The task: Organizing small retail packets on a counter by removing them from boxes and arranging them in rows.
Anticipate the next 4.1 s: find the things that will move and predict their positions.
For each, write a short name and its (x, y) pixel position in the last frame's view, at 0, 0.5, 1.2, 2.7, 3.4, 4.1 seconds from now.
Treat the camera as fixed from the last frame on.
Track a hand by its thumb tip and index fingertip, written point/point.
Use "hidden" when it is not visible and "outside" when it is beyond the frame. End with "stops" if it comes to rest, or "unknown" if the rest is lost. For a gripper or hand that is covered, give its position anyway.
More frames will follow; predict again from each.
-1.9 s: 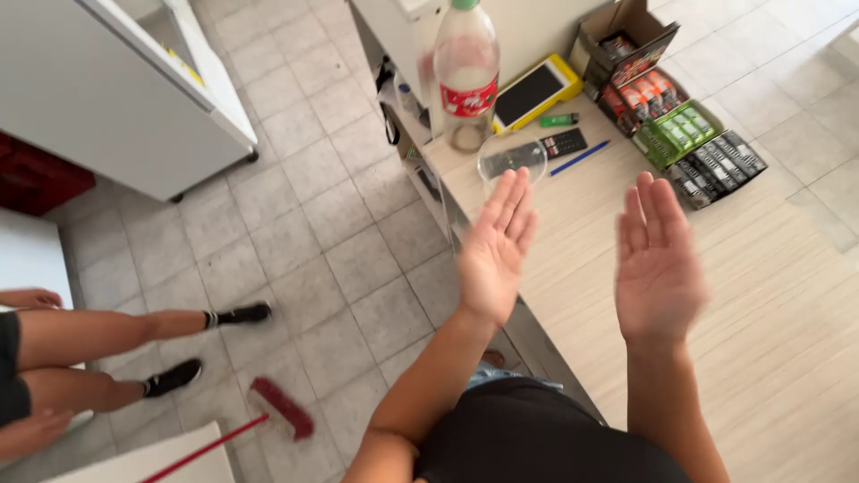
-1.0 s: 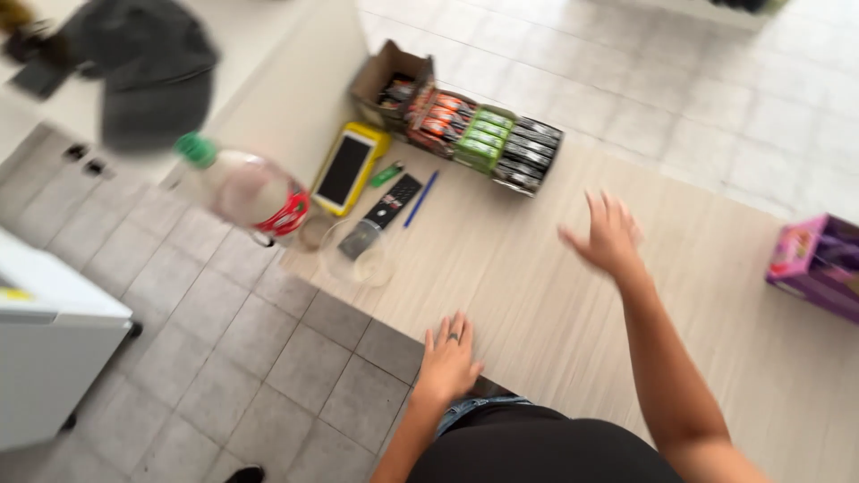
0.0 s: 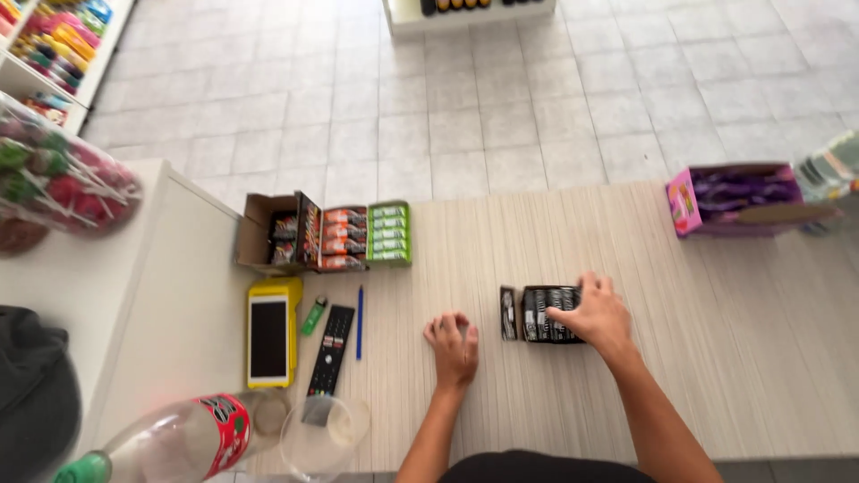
black Mentos display box: (545, 314) (546, 347) stops
black Mentos roll: hidden hidden (550, 348) (618, 314) stops
black Mentos roll: hidden hidden hidden (624, 366) (639, 354) (624, 362)
left hand: (475, 328)/(466, 325) (487, 338)/(480, 328) (544, 355)/(530, 305) (578, 402)/(582, 384) (489, 404)/(471, 410) (492, 396)/(473, 373)
right hand: (543, 315)/(577, 290) (578, 370)/(588, 375) (566, 360)/(565, 343) (624, 386)/(639, 374) (638, 372)/(653, 363) (621, 379)/(636, 371)

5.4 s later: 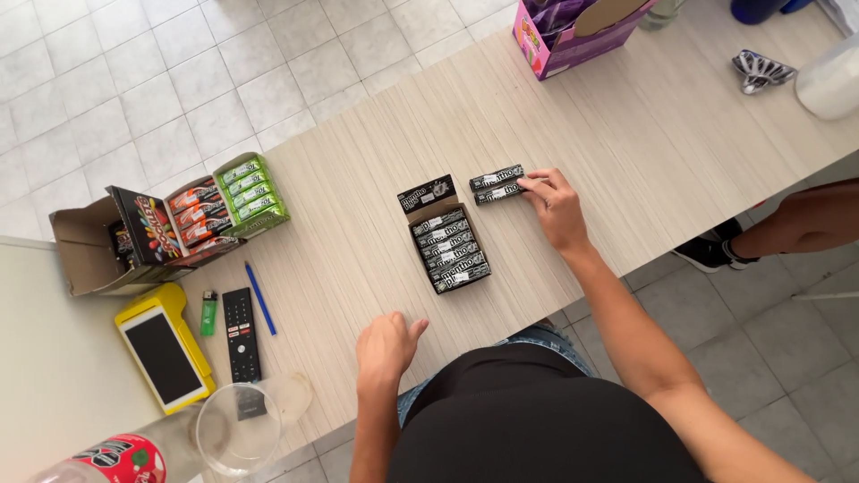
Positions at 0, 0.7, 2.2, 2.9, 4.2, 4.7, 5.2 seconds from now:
black Mentos roll: hidden hidden (459, 270) (470, 271) (504, 212) stops
black Mentos roll: hidden hidden hidden hidden hidden (451, 243) (495, 171)
left hand: (429, 324)/(399, 336) (425, 284)/(410, 276) (459, 299)/(453, 280) (460, 288)/(459, 265) (442, 242)/(432, 220) (457, 254)/(446, 243) (433, 262)/(426, 239)
right hand: (525, 191)/(518, 182) (519, 189)/(517, 180) (519, 209)/(519, 194) (494, 248)/(494, 229) (510, 215)/(510, 208) (468, 242)/(460, 228) (510, 171)/(511, 159)

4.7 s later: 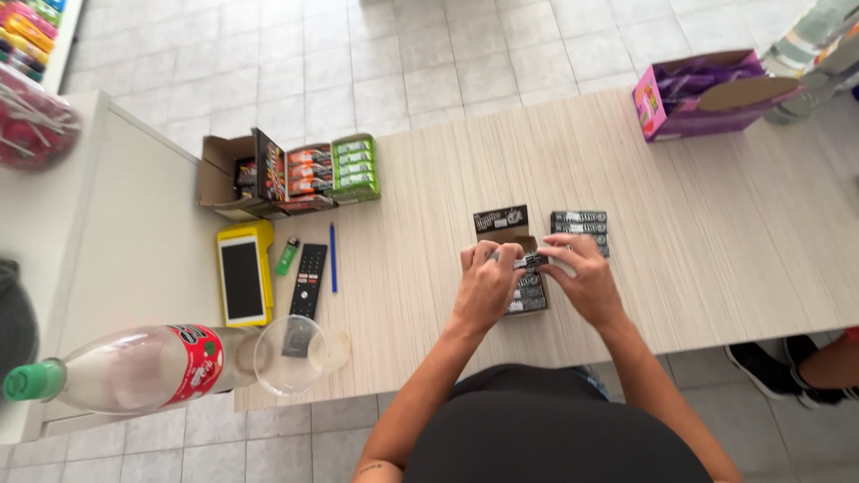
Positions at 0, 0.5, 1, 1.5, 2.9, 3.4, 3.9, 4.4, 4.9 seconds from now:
black Mentos roll: (523, 262) (582, 212) stops
black Mentos roll: hidden hidden (513, 258) (556, 240) (583, 224) stops
black Mentos roll: hidden hidden hidden hidden (572, 263) (583, 237) stops
black Mentos roll: hidden hidden hidden hidden hidden (516, 284) (547, 272) (586, 249) (585, 248)
black Mentos roll: hidden hidden hidden hidden hidden (518, 294) (518, 293) (518, 293) (532, 272)
left hand: (525, 274)/(520, 259) (497, 277)/(497, 253) (506, 270)/(503, 245) (526, 287)/(504, 231) (549, 289)/(542, 273) (507, 299)/(505, 282) (536, 283)/(522, 279) (505, 311)/(508, 289) (519, 283)/(516, 269)
right hand: (541, 265)/(538, 249) (597, 215)/(601, 205) (586, 236)/(587, 220) (571, 246)/(573, 238) (582, 263)/(583, 247) (594, 242)/(597, 228) (555, 276)/(558, 256) (601, 256)/(608, 239) (568, 279)/(577, 253)

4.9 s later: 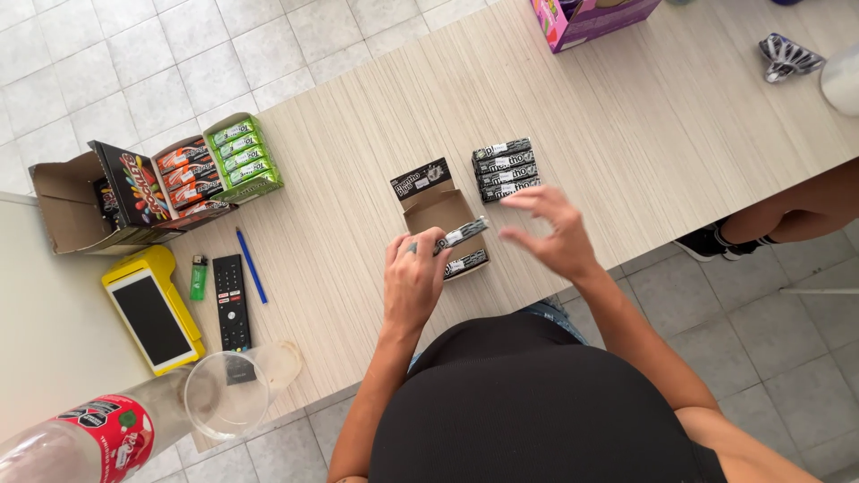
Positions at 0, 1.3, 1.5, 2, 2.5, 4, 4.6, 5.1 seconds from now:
black Mentos roll: (502, 149) (502, 149) (502, 149) (502, 149) (502, 149) (502, 149) (494, 154) (423, 196)
black Mentos roll: (460, 235) (505, 148) (503, 149) (503, 149) (503, 149) (431, 212) stops
black Mentos roll: (459, 264) (459, 256) (458, 255) (453, 230) (461, 259) (435, 222) stops
left hand: (450, 250)/(443, 236) (442, 263)/(449, 249) (442, 264)/(445, 245) (434, 241)/(429, 255) (453, 285)/(447, 249) (423, 230)/(432, 227) (426, 233)/(436, 223) (428, 235)/(436, 224)
right hand: (498, 234)/(500, 205) (522, 159)/(526, 128) (513, 179)/(513, 160) (472, 234)/(471, 219) (474, 263)/(471, 254) (441, 208)/(437, 210) (503, 158)/(492, 141) (432, 198)/(425, 191)

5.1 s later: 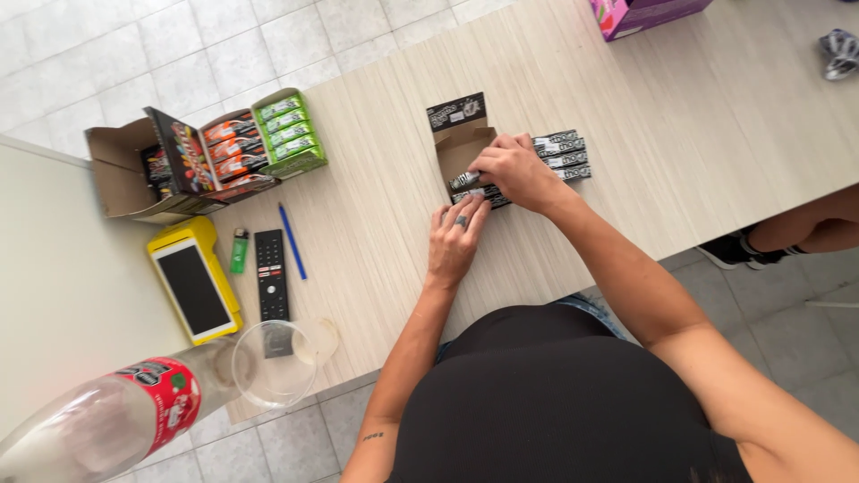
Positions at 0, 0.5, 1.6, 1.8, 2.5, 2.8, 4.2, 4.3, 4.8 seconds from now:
black Mentos roll: (557, 146) (557, 146) (550, 146) (550, 147) (549, 149) (505, 145) (477, 175) stops
black Mentos roll: (560, 160) (560, 160) (560, 160) (560, 160) (560, 160) hidden (524, 148) (486, 153) (469, 162)
left hand: (481, 213)/(490, 202) (488, 214)/(488, 194) (487, 216)/(490, 200) (488, 217)/(489, 201) (488, 217)/(490, 200) (488, 210)/(489, 198) (492, 217)/(484, 184) stops
right hand: (481, 179)/(475, 171) (497, 168)/(481, 174) (552, 157)/(553, 149) (551, 153)/(554, 146) (557, 161)/(560, 147) (510, 152)/(507, 140) (537, 156)/(535, 144) (499, 160)/(495, 145) (486, 157)/(477, 155)

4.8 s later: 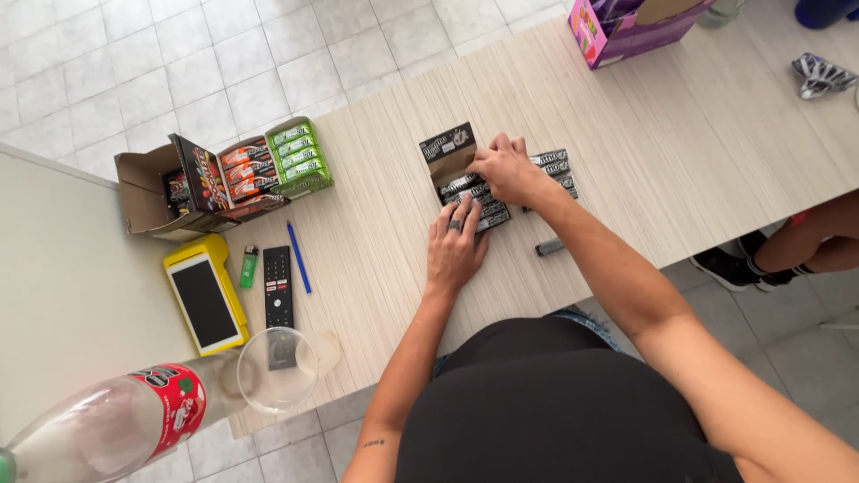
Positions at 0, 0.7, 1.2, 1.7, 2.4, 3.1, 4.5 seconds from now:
black Mentos roll: (544, 158) (538, 162) (466, 168) stops
black Mentos roll: hidden (542, 173) (542, 173) (544, 172) (546, 170) (487, 221) (487, 219)
black Mentos roll: hidden (552, 182) (552, 182) (552, 182) (552, 182) (552, 182) (486, 202)
left hand: (486, 234)/(478, 204) (502, 231)/(473, 178) (503, 230)/(474, 187) (505, 229)/(474, 186) (486, 239)/(444, 190) (484, 235)/(476, 225) (481, 233)/(481, 227)
right hand: (481, 177)/(473, 176) (543, 173)/(538, 158) (471, 173)/(466, 162) (498, 162)/(485, 166) (551, 176)/(553, 165) (530, 197)/(520, 195) (503, 209)/(486, 205)

